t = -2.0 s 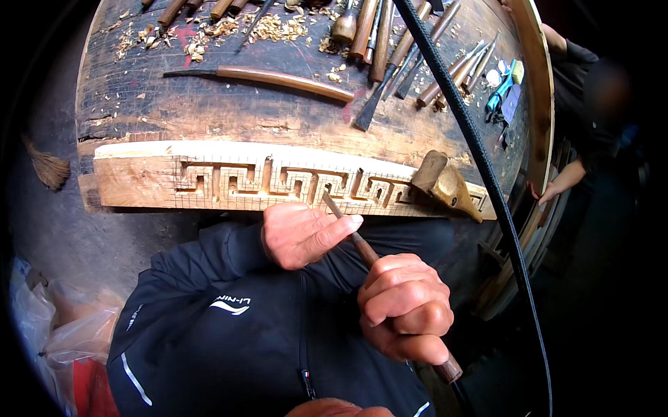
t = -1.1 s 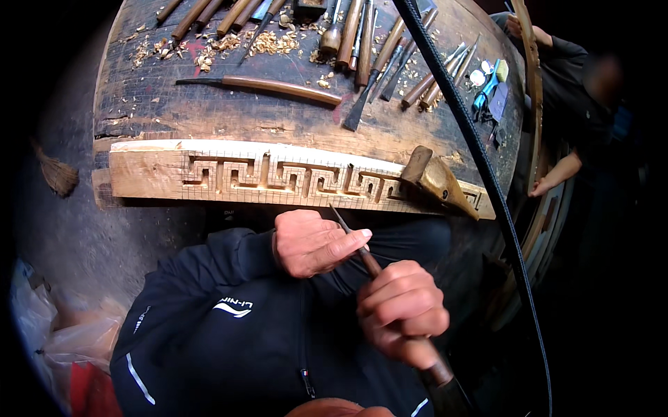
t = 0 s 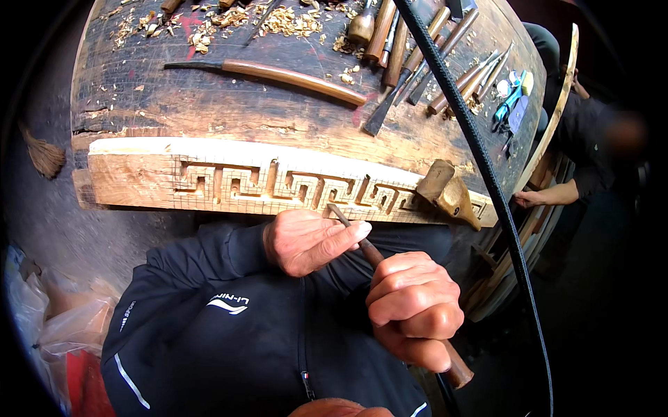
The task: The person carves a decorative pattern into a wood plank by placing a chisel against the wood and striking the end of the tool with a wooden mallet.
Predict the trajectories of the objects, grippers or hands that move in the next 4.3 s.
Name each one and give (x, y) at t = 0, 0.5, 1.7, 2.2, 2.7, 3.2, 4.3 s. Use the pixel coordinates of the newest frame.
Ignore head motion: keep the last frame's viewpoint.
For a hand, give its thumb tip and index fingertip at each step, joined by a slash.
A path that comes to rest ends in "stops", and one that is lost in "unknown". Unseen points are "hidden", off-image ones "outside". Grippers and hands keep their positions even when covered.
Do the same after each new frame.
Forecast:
long wooden-handled chisel: (388, 275) (371, 291) (354, 294) (356, 288) (379, 289) (373, 303) (364, 275)
left hand: (344, 243)/(363, 223) (346, 244)/(364, 233) (339, 245)/(356, 237) (341, 238)/(357, 227) (337, 225)/(354, 214) (339, 252)/(365, 243) (347, 240)/(376, 230)
right hand: (449, 373)/(401, 325) (378, 399)/(365, 340) (346, 394)/(347, 345) (364, 391)/(349, 340) (427, 356)/(383, 328) (401, 393)/(375, 355) (350, 294)/(359, 281)

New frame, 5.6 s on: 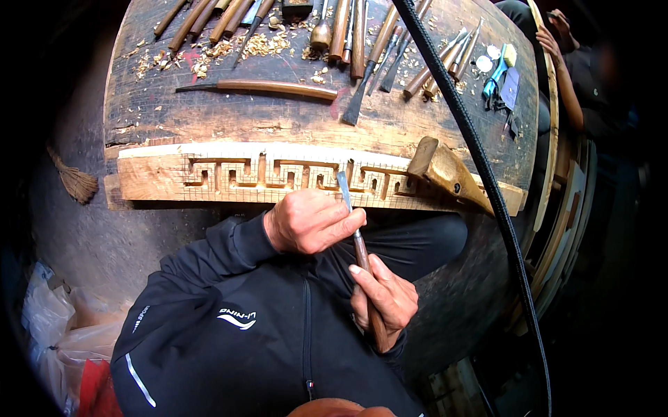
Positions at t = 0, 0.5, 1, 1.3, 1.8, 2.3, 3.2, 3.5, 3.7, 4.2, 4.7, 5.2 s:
long wooden-handled chisel: (363, 261) (362, 254) (351, 271) (349, 267) (343, 264) (337, 262) (378, 273) (407, 257) (406, 186) (189, 109) (391, 286) (369, 271)
left hand: (351, 225)/(360, 214) (350, 220)/(360, 206) (340, 232)/(349, 220) (336, 225)/(343, 215) (335, 226)/(347, 213) (327, 220)/(341, 209) (349, 231)/(367, 218) (353, 220)/(371, 202) (349, 199)/(352, 185) (271, 144)/(269, 131) (348, 230)/(366, 222) (334, 206)/(343, 193)
right hand: (357, 277)/(354, 264) (353, 270)/(349, 259) (344, 302)/(353, 276) (349, 294)/(354, 267) (341, 289)/(347, 266) (328, 285)/(339, 262) (377, 326)/(404, 289) (413, 268)/(416, 243) (359, 195)/(390, 179) (445, 197)/(478, 180) (347, 320)/(390, 270) (368, 374)/(356, 303)

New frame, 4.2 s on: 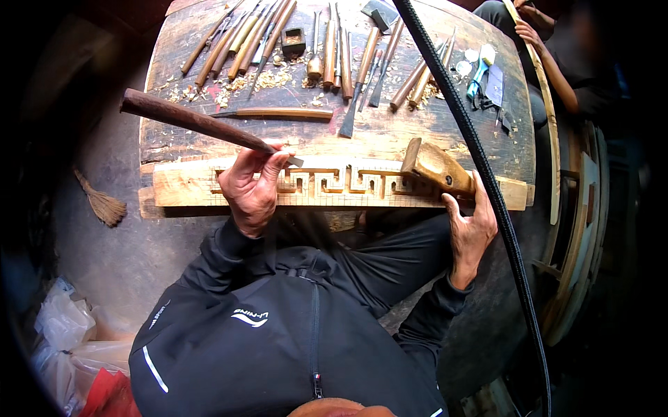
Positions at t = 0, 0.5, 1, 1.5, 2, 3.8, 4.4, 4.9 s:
long wooden-handled chisel: (214, 128) (388, 264) (364, 247) (247, 138) (265, 123) (295, 80) (310, 85) (295, 89)
wooden mallet: (439, 169) (439, 169) (439, 169) (439, 169) (473, 146) (486, 115) (478, 122) (471, 121)
left hand: (281, 155)/(278, 145) (351, 224)/(363, 212) (336, 203)/(340, 187) (308, 169)/(303, 162) (322, 166)/(317, 149) (321, 128)/(329, 119) (326, 136)/(333, 128) (319, 125)/(318, 121)
right hand: (445, 195)/(473, 173) (346, 293)/(378, 238) (363, 338)/(353, 273) (432, 176)/(465, 155) (454, 169)/(478, 158) (456, 140)/(476, 121) (436, 145)/(465, 123) (438, 142)/(461, 125)

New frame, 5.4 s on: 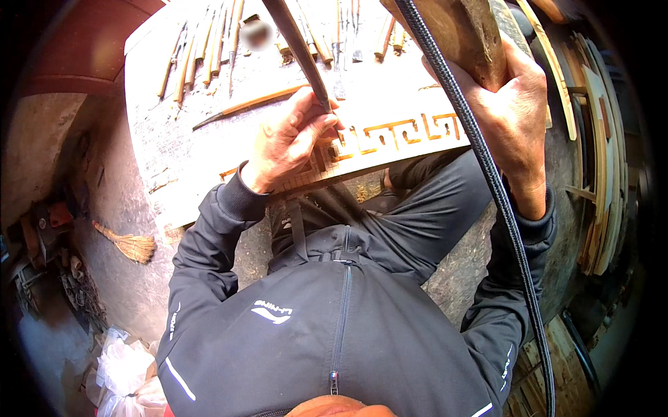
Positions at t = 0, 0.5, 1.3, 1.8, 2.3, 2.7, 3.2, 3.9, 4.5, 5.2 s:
long wooden-handled chisel: (306, 60) (319, 64) (334, 68) (335, 65) (330, 86) (312, 85) (303, 79) (257, 96) (266, 97) (291, 93)
wooden mallet: (459, 36) (467, 30) (475, 20) (501, 9) (435, 4) (381, 10) outside (453, 36) (443, 33) (368, 20)
left hand: (329, 120)/(333, 99) (330, 128)/(335, 95) (336, 132)/(343, 102) (339, 130)/(346, 102) (337, 148)/(340, 125) (326, 135)/(334, 126) (326, 131)/(329, 117) (319, 129)/(308, 115) (326, 134)/(315, 121) (330, 132)/(325, 121)
right hand: (433, 69)/(452, 44) (441, 61)/(453, 37) (434, 21)/outside outside unknown

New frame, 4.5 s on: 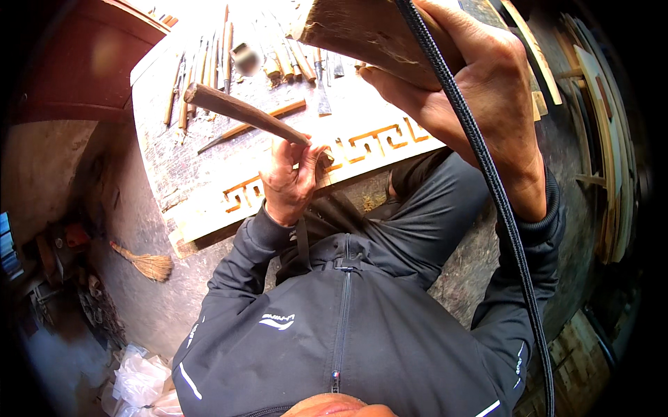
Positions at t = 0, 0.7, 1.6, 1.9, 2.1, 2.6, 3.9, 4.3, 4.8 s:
long wooden-handled chisel: (259, 119) (280, 113) (308, 143) (243, 116) (258, 112) (271, 111) (322, 122) (261, 171) (259, 170)
wooden mallet: (384, 38) (302, 46) (371, 68) (393, 65) (378, 63) (364, 73) (357, 70) (413, 82) (413, 78)
left hand: (317, 148)/(305, 137) (320, 145)/(313, 136) (324, 150)/(321, 144) (303, 137)/(289, 129) (317, 140)/(302, 132) (322, 142)/(308, 134) (332, 141)/(327, 139) (313, 157)/(305, 153) (309, 156)/(304, 151)
right hand: (383, 84)/(394, 4) (348, 40)/outside (397, 48)/outside (417, 69)/(410, 1) (412, 68)/outside (390, 56)/outside (394, 55)/(323, 2) (406, 109)/(420, 34) (406, 109)/(418, 32)

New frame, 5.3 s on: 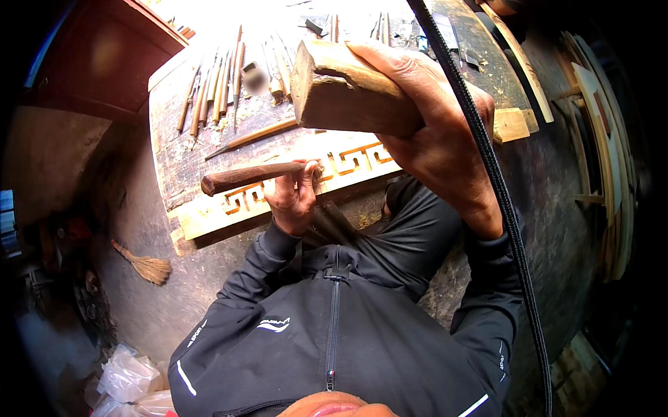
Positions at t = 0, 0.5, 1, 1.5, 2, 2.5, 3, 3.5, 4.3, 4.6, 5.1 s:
long wooden-handled chisel: (261, 173) (277, 153) (294, 139) (241, 158) (246, 152) (261, 159) (288, 152) (293, 132) (256, 147) (282, 140) (319, 129)
wooden mallet: (360, 92) (332, 82) (294, 64) (368, 60) (337, 84) (266, 120) (258, 122) (283, 91) (320, 92) (298, 95) (315, 71)
left hand: (306, 167)/(302, 161) (316, 161)/(310, 154) (317, 156)/(312, 149) (296, 163)/(283, 157) (301, 157)/(289, 150) (311, 159)/(298, 152) (314, 158)/(304, 151) (319, 156)/(308, 150) (306, 160)/(299, 155) (315, 156)/(308, 149) (325, 158)/(318, 151)
right hand: (374, 100)/(358, 47) (365, 96)/(325, 33) (320, 72)/(287, 40) (379, 84)/(363, 18) (351, 95)/(328, 46) (302, 112)/(252, 73) (291, 121)/(230, 84) (323, 84)/(245, 50) (357, 92)/(292, 49) (333, 85)/(255, 50) (353, 76)/(280, 39)

